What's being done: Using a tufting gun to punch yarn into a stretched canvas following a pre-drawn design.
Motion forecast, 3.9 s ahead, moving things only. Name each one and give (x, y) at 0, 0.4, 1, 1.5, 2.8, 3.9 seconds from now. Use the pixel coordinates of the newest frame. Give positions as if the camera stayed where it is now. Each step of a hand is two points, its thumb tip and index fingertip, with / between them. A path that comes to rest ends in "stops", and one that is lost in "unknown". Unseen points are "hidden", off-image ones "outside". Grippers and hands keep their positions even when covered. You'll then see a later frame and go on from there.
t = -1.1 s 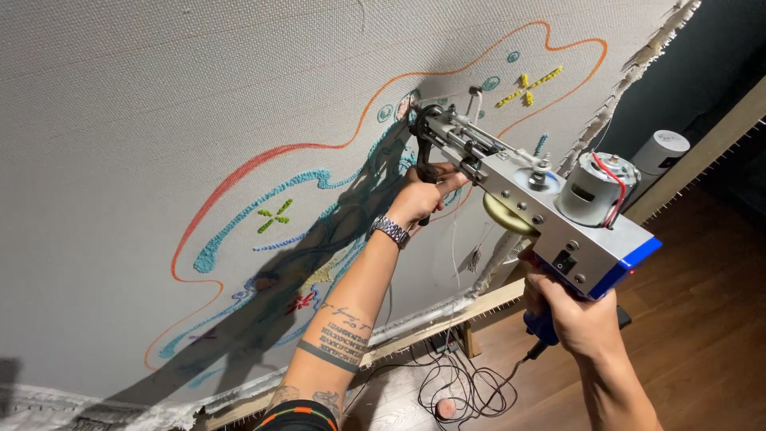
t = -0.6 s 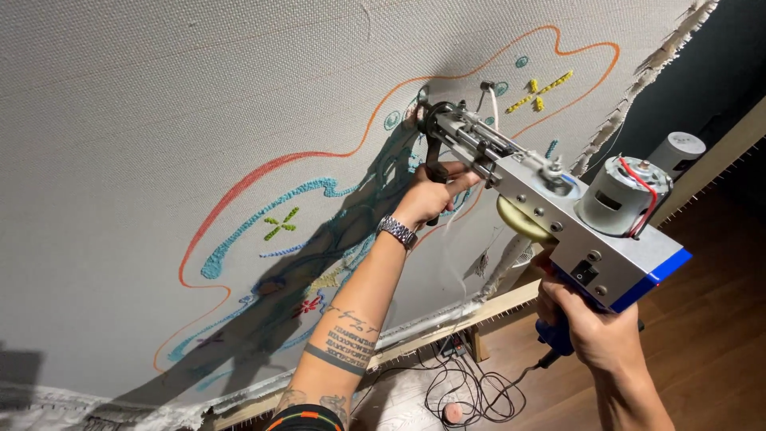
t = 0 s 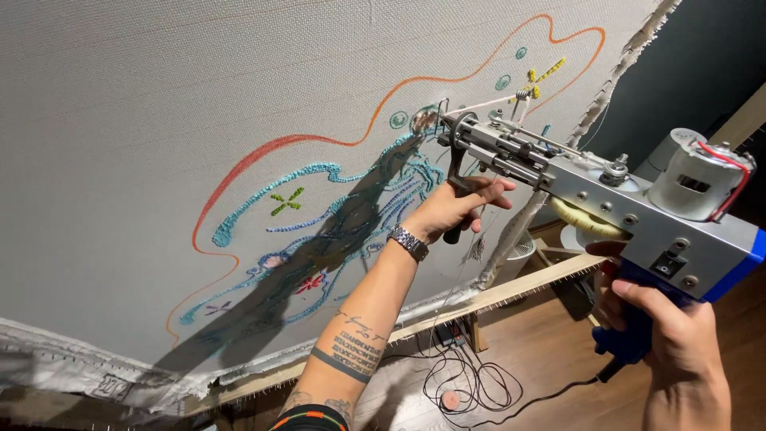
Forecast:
silver and blue tufting gun: (620, 213) (653, 222) (666, 228) (654, 240) (643, 244) (649, 244)
left hand: (500, 186)/(513, 190) (514, 184)/(524, 186) (420, 131)/(407, 123) (409, 133)/(408, 133) (422, 126)/(419, 121) (420, 126)/(419, 122)
right hand: (617, 282)/(619, 281) (641, 297)/(642, 280) (652, 305)/(662, 290) (647, 313)/(646, 306) (650, 312)/(646, 289) (653, 315)/(651, 306)

